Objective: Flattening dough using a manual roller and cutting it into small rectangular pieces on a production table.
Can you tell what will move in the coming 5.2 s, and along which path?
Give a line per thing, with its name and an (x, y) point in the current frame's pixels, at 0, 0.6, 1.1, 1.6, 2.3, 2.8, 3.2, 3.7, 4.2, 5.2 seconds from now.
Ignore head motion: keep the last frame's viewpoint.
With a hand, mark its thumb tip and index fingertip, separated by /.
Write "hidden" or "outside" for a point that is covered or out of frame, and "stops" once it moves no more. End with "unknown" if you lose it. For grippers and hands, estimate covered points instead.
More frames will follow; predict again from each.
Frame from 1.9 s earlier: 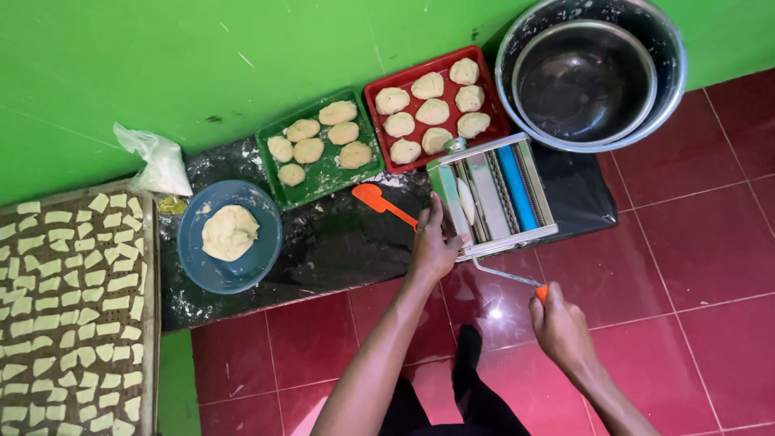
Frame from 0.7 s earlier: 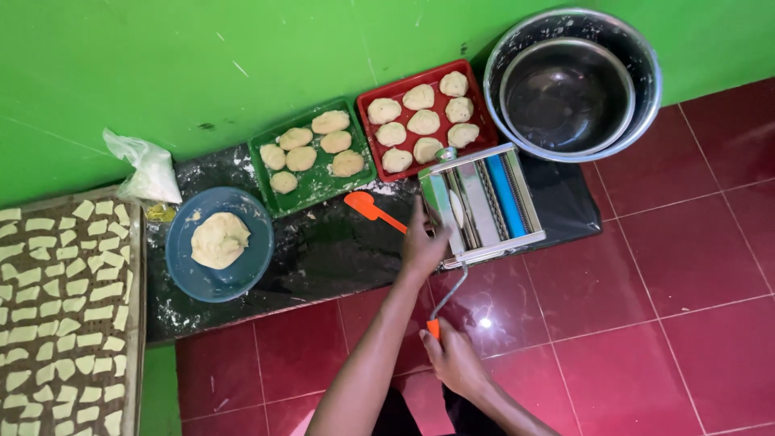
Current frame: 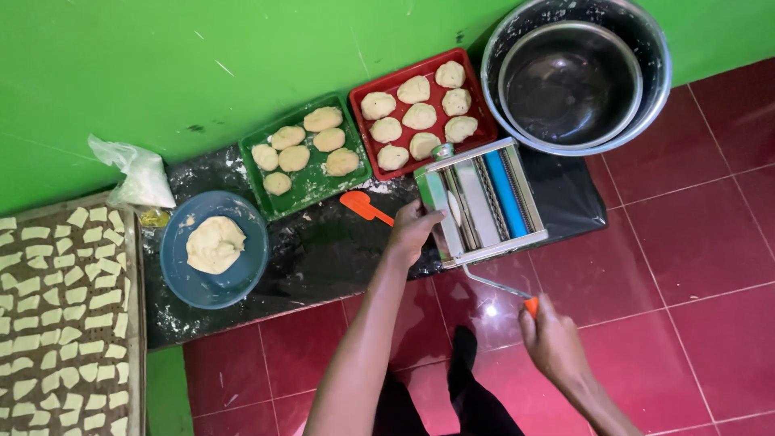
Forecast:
flattened dough sheet: (454, 208) (455, 210) hidden hidden (398, 226) (358, 250) (354, 245) (354, 245) (354, 242) (364, 233)
dough roller crank with orange handle: (532, 308) (470, 305) (423, 331) (530, 303) (536, 300) (547, 290) stops
left hand: (444, 211)/(443, 207) (449, 214)/(450, 206) (396, 179)/(442, 188) (400, 186)/(438, 186) (376, 223)/(382, 211) (326, 256)/(329, 244) (331, 254)/(331, 239) (326, 254)/(327, 239) (324, 251)/(317, 238) (367, 256)/(354, 231)
right hand: (526, 312)/(530, 306) (466, 312)/(476, 298) (413, 332)/(421, 337) (515, 303)/(519, 315) (522, 299)/(525, 309) (531, 308)/(552, 297) (373, 246)/(386, 239) (380, 236)/(383, 233) (379, 239)/(379, 234) (376, 265)/(368, 232)

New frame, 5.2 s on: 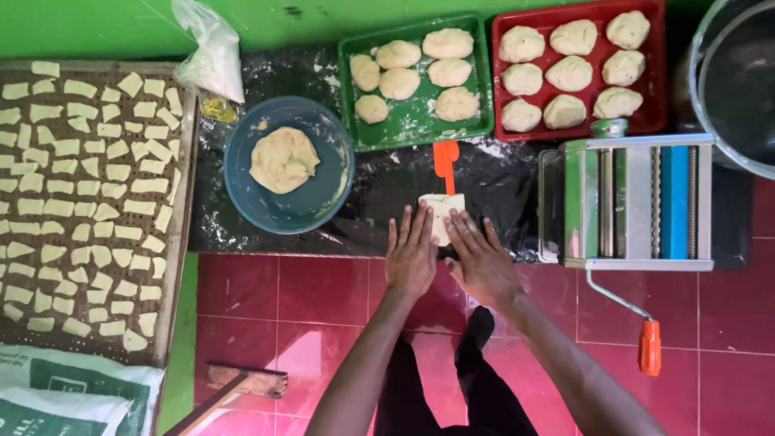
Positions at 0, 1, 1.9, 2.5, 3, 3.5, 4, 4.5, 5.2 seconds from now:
flattened dough sheet: (442, 216) (446, 217) (443, 219) (441, 221) (465, 220) (573, 234) (590, 225) (584, 222) (583, 222)
dough roller crank with orange handle: (650, 348) (650, 348) (650, 348) (650, 348) (650, 348) (650, 348) (630, 354) (599, 330) (520, 309)
left hand: (435, 241)/(428, 209) (430, 210)/(424, 205) (432, 211)/(427, 198) (430, 213)/(424, 198) (444, 223)/(442, 202) (569, 222)/(573, 195) (573, 213)/(578, 185) (578, 211)/(583, 182) (574, 217)/(576, 184)
right hand: (448, 258)/(449, 218) (454, 218)/(467, 214) (463, 206)/(464, 203) (458, 207)/(460, 202) (477, 217)/(479, 201) (617, 247)/(633, 229) (648, 334)/(633, 331) (588, 323)/(591, 323) (512, 307)/(519, 307)

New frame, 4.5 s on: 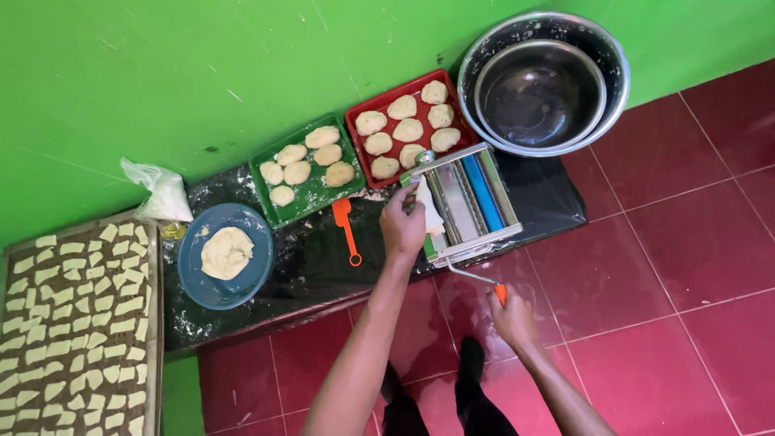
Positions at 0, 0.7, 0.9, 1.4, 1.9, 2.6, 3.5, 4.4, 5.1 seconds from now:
dough roller crank with orange handle: (500, 294) (450, 304) (432, 314) (445, 322) (518, 288) (460, 296) (450, 312) (494, 284) (429, 307)
left hand: (419, 201)/(416, 182) (426, 208)/(420, 186) (428, 211)/(419, 187) (436, 218)/(424, 184) (435, 219)/(420, 187) (429, 219)/(423, 188) stops
right hand: (491, 292)/(499, 294) (444, 305)/(455, 305) (426, 316)/(433, 314) (432, 322)/(442, 332) (512, 293)/(518, 290) (456, 300)/(463, 296) (438, 314)/(449, 319) (489, 286)/(498, 283) (424, 315)/(435, 303)

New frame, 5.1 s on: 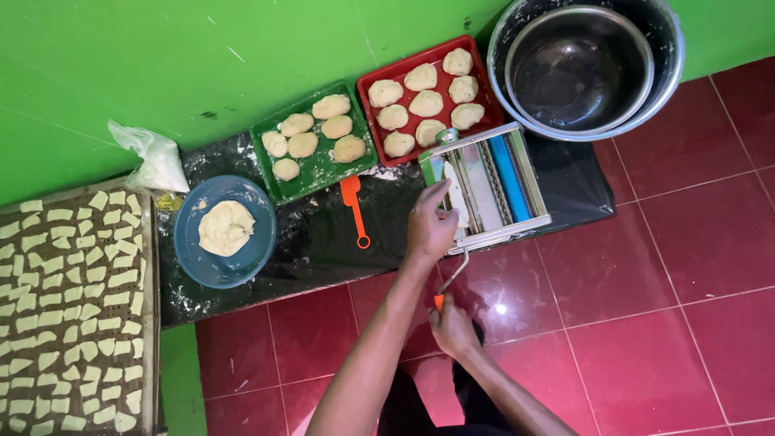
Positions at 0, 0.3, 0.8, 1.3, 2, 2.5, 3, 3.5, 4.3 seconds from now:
flattened dough sheet: (457, 196) (455, 196) (458, 194) (461, 199) (461, 201) hidden hidden hidden (437, 211)
dough roller crank with orange handle: (440, 303) (429, 313) (487, 308) (536, 282) (450, 297) (438, 314) (533, 287) (505, 287) (506, 289)
left hand: (453, 209)/(448, 177) (453, 213)/(449, 178) (446, 204)/(429, 171) (455, 214)/(438, 191) (452, 216)/(436, 206) (450, 205)/(450, 196) (413, 184)/(456, 185) (410, 187)/(453, 185) (430, 193)/(430, 187)
right hand: (434, 311)/(446, 298) (420, 320)/(431, 318) (479, 311)/(488, 302) (529, 285)/(540, 276) (445, 300)/(452, 297) (428, 312)/(439, 325) (526, 288)/(533, 287) (499, 289)/(505, 291) (500, 288)/(506, 295)

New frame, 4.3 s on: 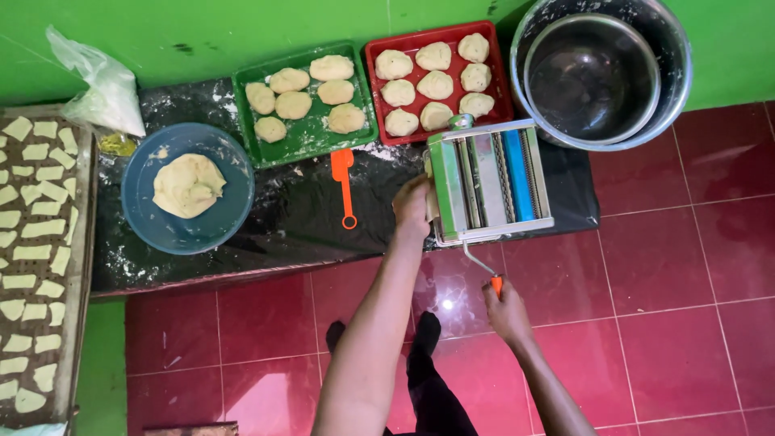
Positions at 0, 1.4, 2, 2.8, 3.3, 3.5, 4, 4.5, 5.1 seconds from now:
flattened dough sheet: (431, 200) (427, 191) (425, 196) (343, 221) stops
left hand: (427, 181)/(427, 174) (417, 190)/(407, 178) (400, 182)/(402, 184) (315, 215)/(319, 216) (329, 230)/(314, 212) (318, 233)/(305, 211) (315, 236)/(313, 218) (328, 234)/(303, 224) (329, 238)/(305, 232)
right hand: (487, 285)/(490, 291) (424, 238)/(434, 214) (440, 203)/(454, 205) (357, 214)/(363, 217) (358, 222)/(364, 211) (362, 223)/(370, 215) (371, 223)/(370, 214) (377, 227)/(376, 222) (376, 226)/(375, 222)

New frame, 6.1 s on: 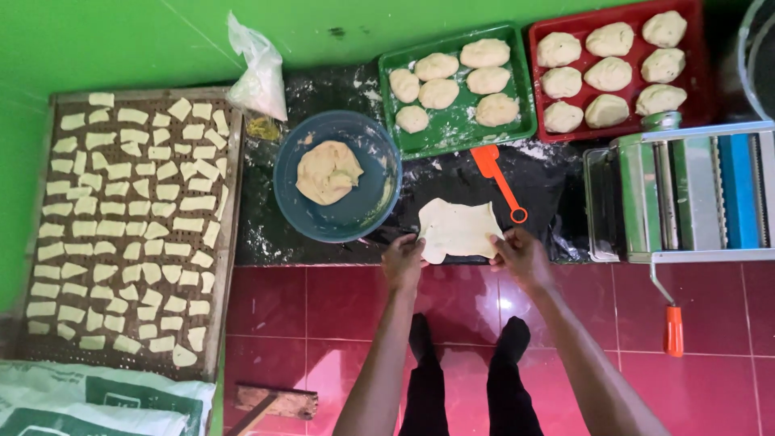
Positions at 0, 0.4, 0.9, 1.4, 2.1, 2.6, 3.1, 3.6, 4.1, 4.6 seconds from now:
flattened dough sheet: (459, 230) (461, 232) (459, 231) (447, 218) stops
orange plastic spatula: (496, 178) (496, 178) (496, 178) (489, 163) (520, 170) (471, 196) (413, 224) (413, 225) (427, 222) (457, 217)
left hand: (423, 239)/(417, 235) (428, 235)/(423, 233) (422, 242)/(426, 227) (437, 228)/(434, 199) (431, 249)/(411, 221) (426, 259)/(403, 237) (438, 262)/(413, 239) (445, 259)/(414, 232) (442, 253)/(410, 229) (441, 251)/(417, 225)
right hand: (493, 238)/(499, 246) (491, 216)/(504, 218) (497, 205)/(499, 206) (502, 190)/(510, 174) (518, 196)/(527, 180) (495, 210)/(500, 206) (455, 226)/(443, 215) (447, 228)/(446, 218) (452, 227)/(461, 218) (491, 221)/(496, 216)

